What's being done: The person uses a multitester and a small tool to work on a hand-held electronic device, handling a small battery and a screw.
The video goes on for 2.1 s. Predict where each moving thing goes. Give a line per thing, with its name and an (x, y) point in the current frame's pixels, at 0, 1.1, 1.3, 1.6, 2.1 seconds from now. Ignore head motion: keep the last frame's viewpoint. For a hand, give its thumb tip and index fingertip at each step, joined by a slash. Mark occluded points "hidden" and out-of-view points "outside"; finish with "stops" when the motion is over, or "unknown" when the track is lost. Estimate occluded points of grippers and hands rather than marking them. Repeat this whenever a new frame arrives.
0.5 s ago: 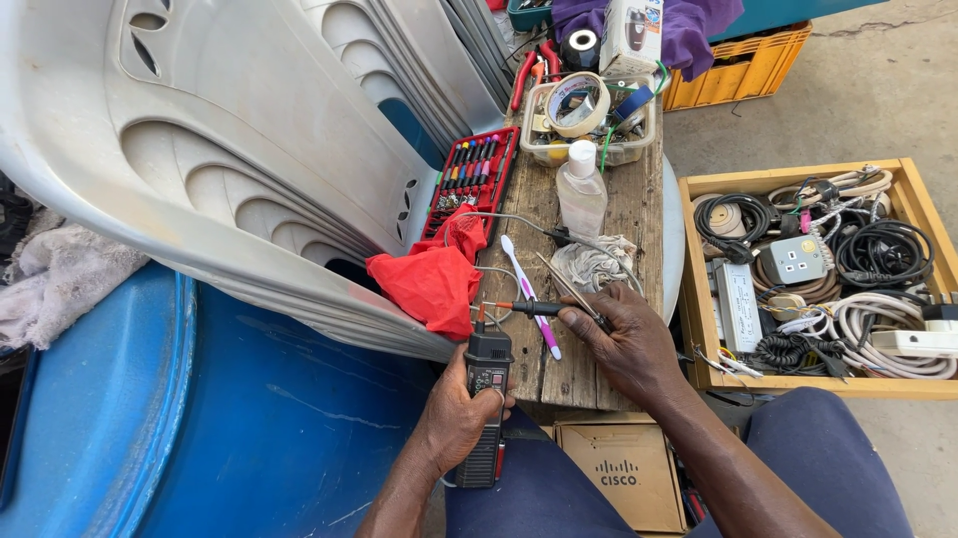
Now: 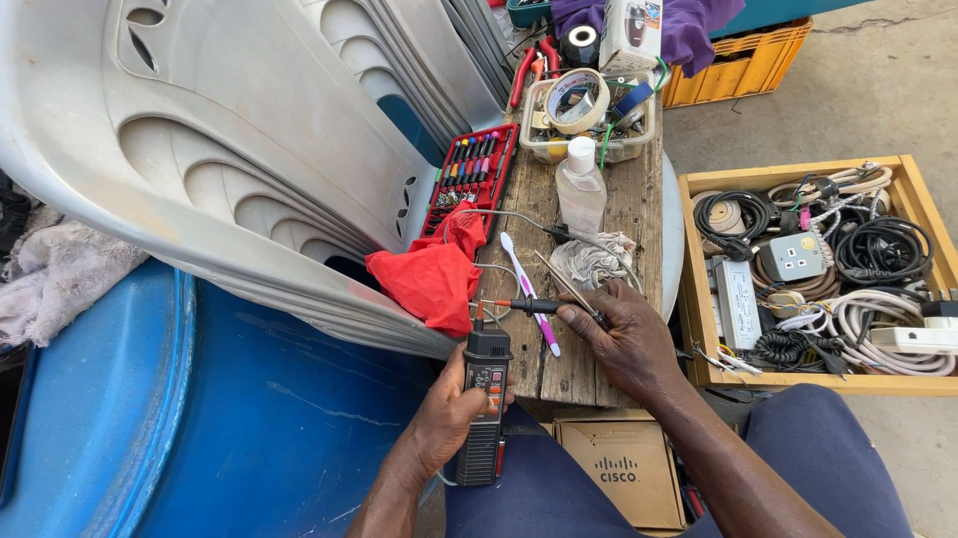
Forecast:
left hand: (485, 395)/(499, 341) (502, 396)/(504, 343) (500, 396)/(498, 340) (508, 395)/(498, 337) (498, 407)/(501, 344)

